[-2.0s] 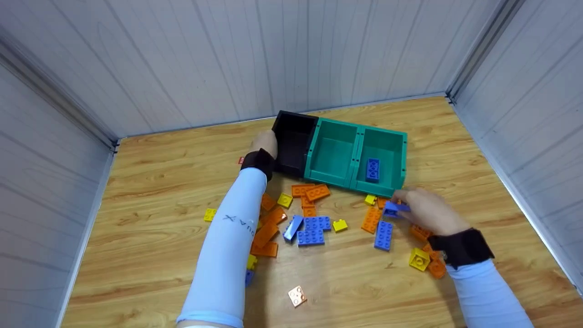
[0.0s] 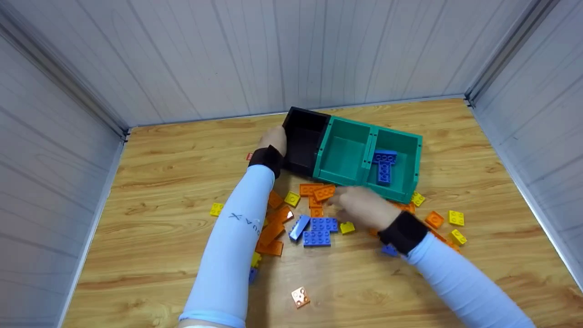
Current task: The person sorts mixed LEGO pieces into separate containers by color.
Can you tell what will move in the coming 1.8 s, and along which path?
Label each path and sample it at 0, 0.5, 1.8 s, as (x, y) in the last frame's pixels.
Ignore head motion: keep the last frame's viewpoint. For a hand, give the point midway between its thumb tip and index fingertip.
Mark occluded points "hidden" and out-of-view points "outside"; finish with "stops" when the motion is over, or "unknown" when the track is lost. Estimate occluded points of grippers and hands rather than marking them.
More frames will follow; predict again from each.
blue 2x4 LEGO brick: (324, 224) (320, 225) (381, 160)
right hand: (329, 209) (319, 224) (380, 157)

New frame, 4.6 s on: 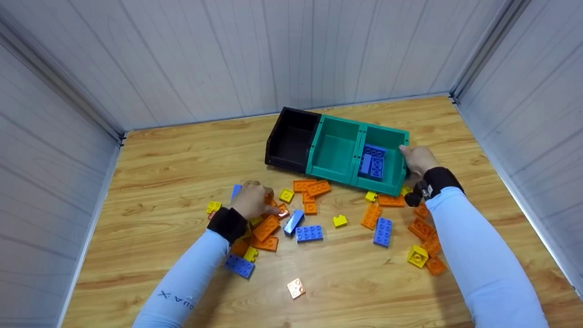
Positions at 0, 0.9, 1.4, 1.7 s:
orange 2x4 LEGO plate: (270, 200) (270, 204) (293, 139) (301, 134)
left hand: (274, 204) (270, 206) (283, 140) (294, 138)

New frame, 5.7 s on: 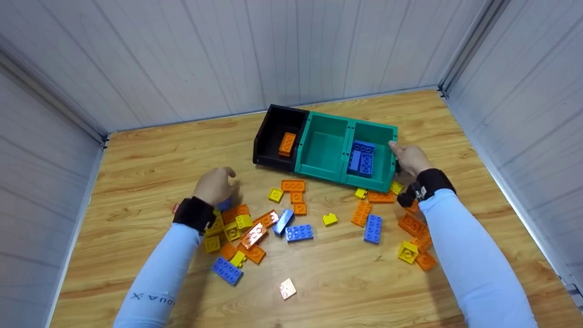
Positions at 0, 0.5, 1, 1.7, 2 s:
blue 2x4 LEGO brick: (227, 200) (228, 193) (278, 166) (377, 159) (382, 164)
left hand: (234, 179) (227, 188) (280, 157) (376, 151) (381, 158)

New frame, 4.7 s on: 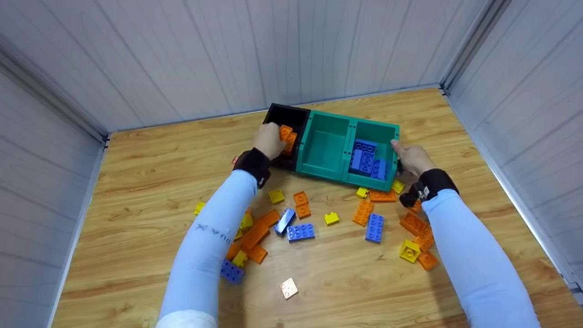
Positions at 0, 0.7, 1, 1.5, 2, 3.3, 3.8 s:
orange 2x4 LEGO plate: (285, 133) (282, 140) (277, 144) stops
small yellow LEGO brick: (246, 220) (246, 220) (246, 220) (246, 220) (246, 220) (333, 148) hidden
left hand: (279, 138) (276, 141) (271, 163) (250, 216) (246, 223) (332, 148) (331, 152)

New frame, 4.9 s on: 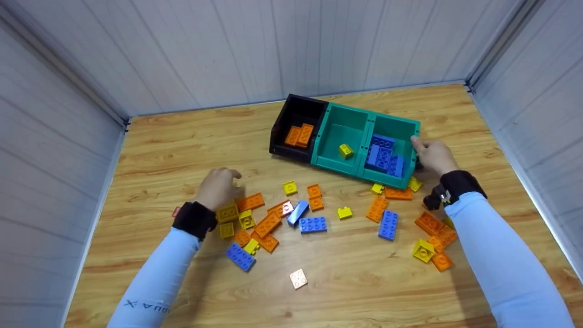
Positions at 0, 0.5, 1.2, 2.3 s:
yellow square LEGO plate: (217, 195) (216, 195) (213, 195) (325, 151)
left hand: (239, 181) (217, 193) (214, 195) (324, 149)

